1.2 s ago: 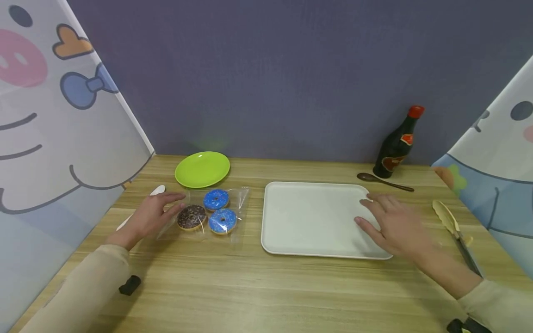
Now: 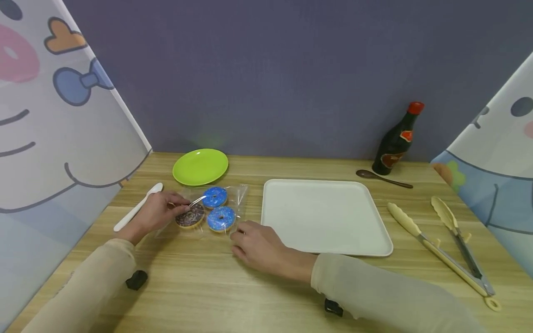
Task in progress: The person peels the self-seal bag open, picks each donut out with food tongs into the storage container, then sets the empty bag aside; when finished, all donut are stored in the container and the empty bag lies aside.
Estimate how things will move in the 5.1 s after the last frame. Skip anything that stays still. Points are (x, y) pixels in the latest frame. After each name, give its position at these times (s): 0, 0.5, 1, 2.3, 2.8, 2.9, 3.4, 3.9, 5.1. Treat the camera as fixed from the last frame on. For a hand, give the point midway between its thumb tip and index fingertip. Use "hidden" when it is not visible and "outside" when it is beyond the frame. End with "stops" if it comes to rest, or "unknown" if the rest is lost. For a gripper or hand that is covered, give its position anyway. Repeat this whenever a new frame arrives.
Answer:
right hand: (232, 250) (230, 248) (236, 244) (240, 229) (235, 221) (236, 221) (248, 219) (253, 220) (238, 205)

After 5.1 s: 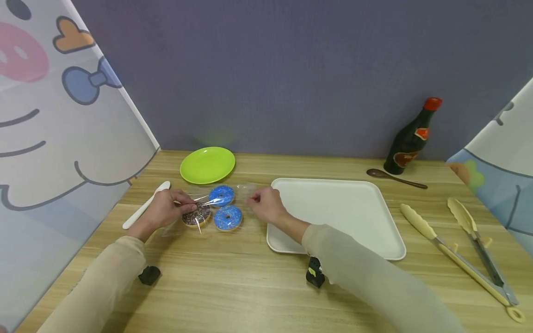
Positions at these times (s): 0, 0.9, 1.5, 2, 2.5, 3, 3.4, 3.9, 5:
right hand: (245, 204) (260, 202) (264, 205) (258, 206) (259, 211) (273, 225) (285, 234) (301, 243) (425, 241)

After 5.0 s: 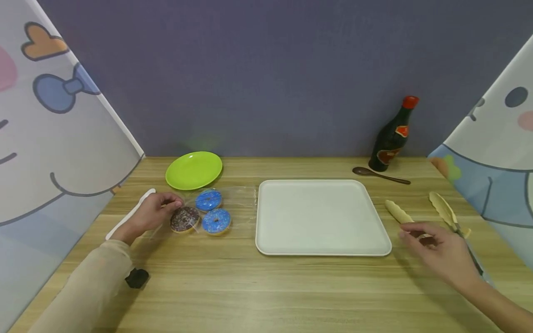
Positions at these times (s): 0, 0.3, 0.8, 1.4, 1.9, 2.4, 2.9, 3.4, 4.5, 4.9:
yellow and metal food tongs: (442, 237) (442, 237) (442, 236) (442, 237) (440, 235) (423, 223) (370, 220) (320, 222) (277, 217) (271, 218)
right hand: (409, 236) (447, 238) (466, 254) (462, 254) (465, 249) (445, 240) (389, 233) (336, 229) (289, 222) (282, 222)

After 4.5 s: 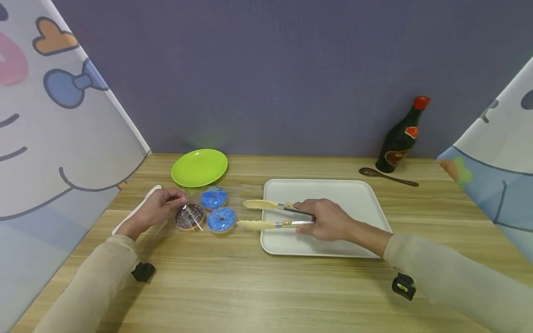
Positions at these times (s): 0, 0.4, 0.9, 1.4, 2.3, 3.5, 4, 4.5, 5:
yellow and metal food tongs: (283, 216) (277, 218) (271, 219) (271, 220) (300, 214) (329, 213) (338, 218) (337, 234) (304, 232)
blue frosted donut: (222, 219) (222, 219) (222, 219) (221, 221) (250, 207) (284, 199) stops
right hand: (295, 222) (288, 222) (281, 222) (282, 224) (314, 220) (346, 221) (357, 228) (356, 244) (318, 242)

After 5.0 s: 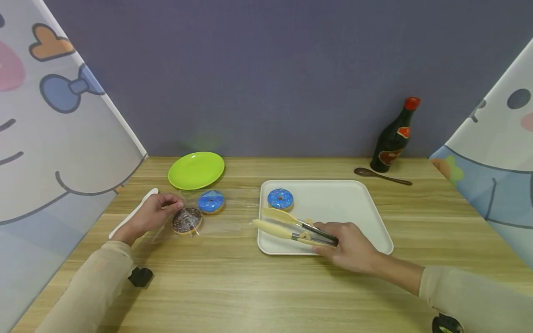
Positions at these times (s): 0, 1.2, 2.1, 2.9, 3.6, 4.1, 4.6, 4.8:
yellow and metal food tongs: (300, 231) (250, 221) (248, 220) (273, 233) (326, 249) (355, 246) (358, 230) (356, 229)
blue frosted donut: (212, 202) (212, 202) (211, 203) (230, 213) (277, 221) (310, 215) (316, 201) (314, 201)
right hand: (314, 241) (261, 235) (257, 234) (286, 244) (344, 265) (376, 266) (378, 249) (376, 246)

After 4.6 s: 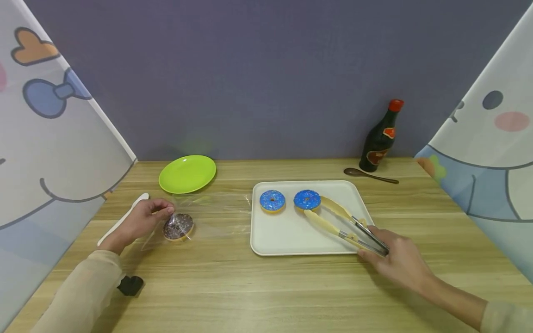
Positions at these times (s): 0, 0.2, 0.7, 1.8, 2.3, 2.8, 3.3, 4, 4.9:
yellow and metal food tongs: (349, 228) (346, 227) (347, 228) (311, 243) (276, 228) (255, 225) (238, 225) (228, 226) (240, 224)
chocolate sprinkled donut: (178, 227) (178, 227) (178, 227) (178, 227) (178, 227) (178, 227) (178, 227) (179, 226) (191, 218)
right hand: (368, 245) (366, 243) (365, 243) (330, 257) (291, 237) (267, 234) (247, 229) (238, 229) (249, 230)

